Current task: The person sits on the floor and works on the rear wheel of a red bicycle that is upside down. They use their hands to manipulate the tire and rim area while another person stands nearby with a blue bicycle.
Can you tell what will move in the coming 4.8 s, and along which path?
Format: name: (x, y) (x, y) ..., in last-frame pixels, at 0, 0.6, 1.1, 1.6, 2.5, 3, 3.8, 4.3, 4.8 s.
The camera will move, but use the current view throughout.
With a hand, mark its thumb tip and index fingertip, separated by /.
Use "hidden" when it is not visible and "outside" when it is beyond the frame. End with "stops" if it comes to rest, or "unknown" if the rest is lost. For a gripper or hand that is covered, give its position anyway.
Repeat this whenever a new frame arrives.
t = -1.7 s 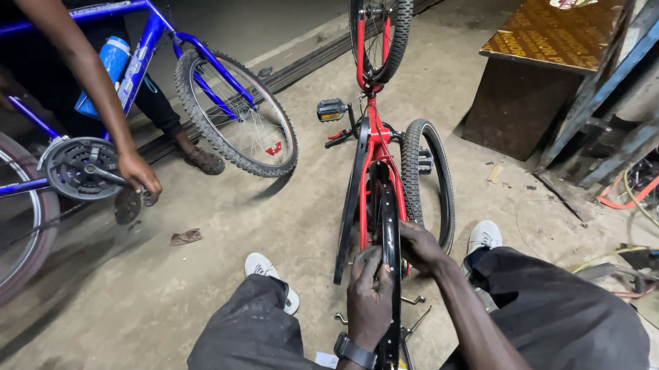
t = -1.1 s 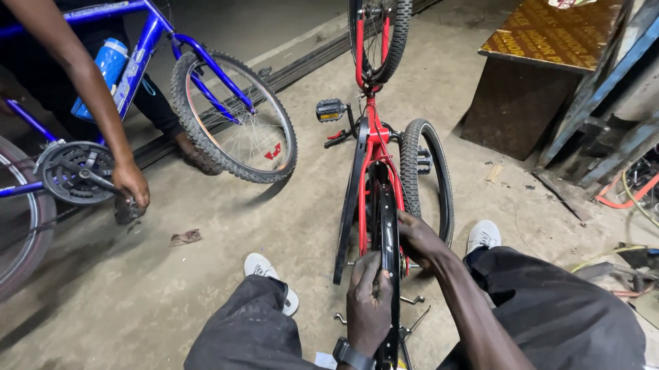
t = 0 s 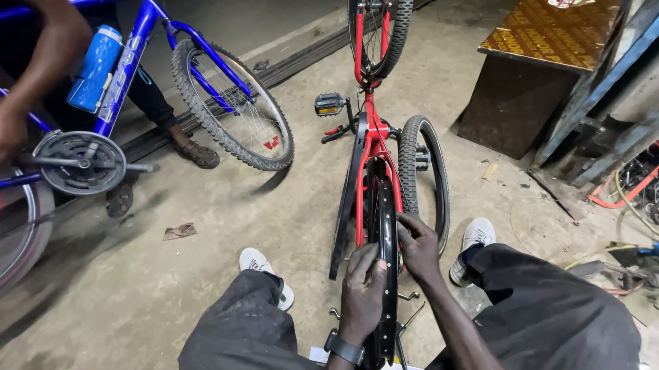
right hand: (396, 224)/(392, 215) (394, 239)/(390, 233) (393, 246)/(389, 243) (394, 261)/(392, 237) (392, 254)/(385, 244) (392, 267)/(397, 242) (396, 258)/(391, 240) (401, 253)/(400, 236) (398, 248)/(395, 248)

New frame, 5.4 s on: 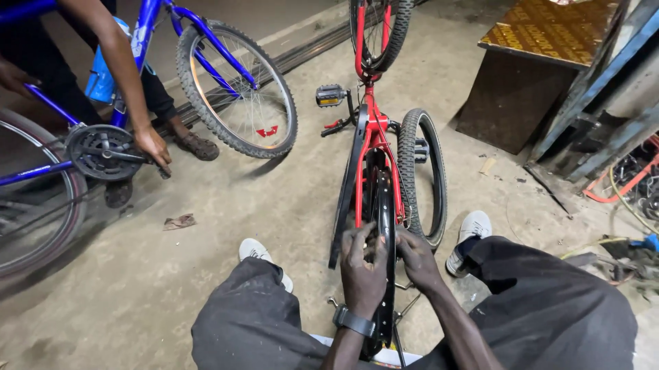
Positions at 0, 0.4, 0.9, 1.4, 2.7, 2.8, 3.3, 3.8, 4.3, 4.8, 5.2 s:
black spoked wheel rim: (385, 259) (385, 259) (383, 260) (384, 258) (385, 253) (385, 253) (384, 258) (434, 235) (350, 271) (395, 257) (394, 262)
left hand: (381, 240)/(376, 224) (377, 238)/(381, 243) (377, 235)/(379, 242) (378, 239)/(375, 224) (380, 242)/(380, 221) (380, 242)/(380, 224) (380, 243)/(380, 227) (299, 250)/(294, 242) (345, 257)/(344, 240) (390, 255)/(391, 239) (385, 260)/(382, 240)
right hand: (395, 236)/(379, 233) (394, 225)/(395, 227) (390, 243)/(392, 225) (394, 234)/(385, 240) (390, 231)/(384, 217) (394, 231)/(386, 218) (393, 230)/(388, 216) (453, 250)/(452, 243) (353, 241)/(352, 231) (402, 236)/(389, 232) (394, 239)/(388, 232)

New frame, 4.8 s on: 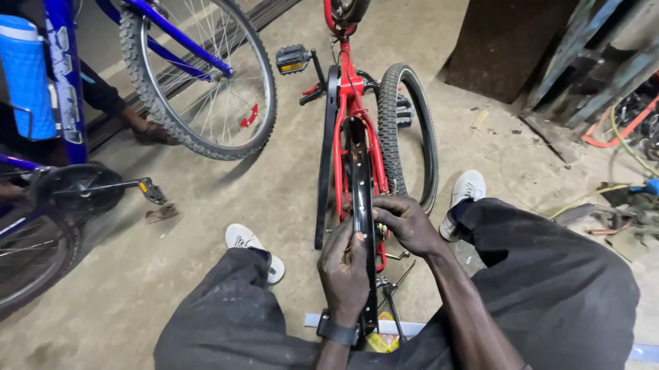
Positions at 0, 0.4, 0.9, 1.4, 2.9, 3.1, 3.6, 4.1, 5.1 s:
right hand: (369, 212)/(357, 208) (364, 215)/(358, 207) (376, 220)/(371, 204) (375, 217)/(370, 203) (376, 215)/(370, 203) (369, 215)/(358, 208) (371, 220)/(367, 210) (377, 217)/(380, 215) (374, 214)/(374, 204)

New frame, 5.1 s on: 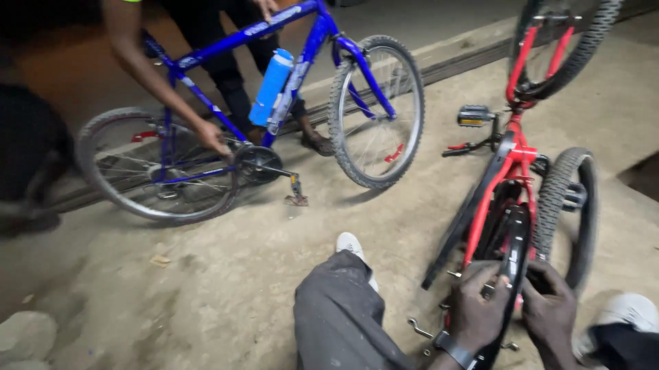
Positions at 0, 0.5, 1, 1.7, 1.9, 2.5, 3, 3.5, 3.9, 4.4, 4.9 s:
black spoked wheel rim: (507, 288) (507, 298) (512, 277) (512, 282) (512, 283) (511, 274) (511, 280) (503, 303) (511, 303) (510, 301) (507, 306)
left hand: (499, 278)/(507, 267) (511, 276)/(516, 265) (506, 273)/(510, 259) (510, 275)/(519, 262) (510, 275)/(518, 258) (505, 280)/(512, 266) stops
right hand: (518, 273)/(521, 264) (524, 279)/(522, 270) (519, 270)/(529, 256) (516, 271)/(529, 260) (514, 271)/(529, 261) (521, 275)/(525, 259) (518, 278)/(522, 259) (521, 276)/(528, 256) (540, 279)/(547, 253) (557, 286)/(547, 256) (561, 292)/(546, 258)

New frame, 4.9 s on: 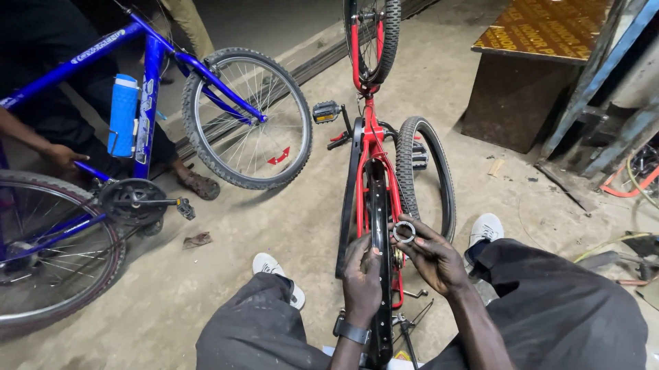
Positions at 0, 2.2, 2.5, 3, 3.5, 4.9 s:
black spoked wheel rim: (381, 271) hidden (377, 261) (384, 259) (384, 261) (382, 248)
left hand: (372, 250)/(373, 235) (348, 265)/(350, 266) (364, 253)/(367, 245) (376, 248)/(378, 237) (376, 248)/(375, 233) (377, 253)/(373, 232)
right hand: (415, 242)/(400, 218) (369, 242)/(360, 227) (384, 246)/(376, 236) (390, 241)/(380, 230) (387, 240)/(388, 231) (389, 239)/(372, 222)

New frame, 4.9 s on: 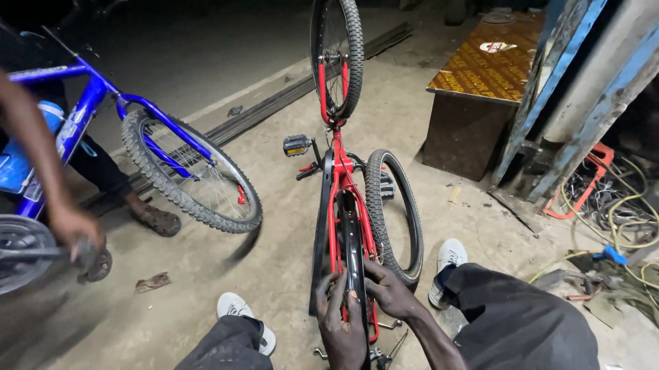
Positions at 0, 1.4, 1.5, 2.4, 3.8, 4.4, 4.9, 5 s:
black spoked wheel rim: (354, 288) (367, 289) (366, 290) (363, 289) (355, 292) (355, 296) (354, 305) (354, 305)
left hand: (349, 293)/(344, 271) (351, 267)/(344, 261) (350, 268)/(346, 261) (352, 269)/(346, 254) (350, 274)/(346, 261) stops
right hand: (360, 278)/(342, 260) (369, 258)/(364, 249) (363, 263)/(360, 251) (367, 265)/(359, 255) (361, 265)/(358, 258) (354, 268)/(356, 267) (360, 267)/(356, 263) (359, 268)/(355, 264)

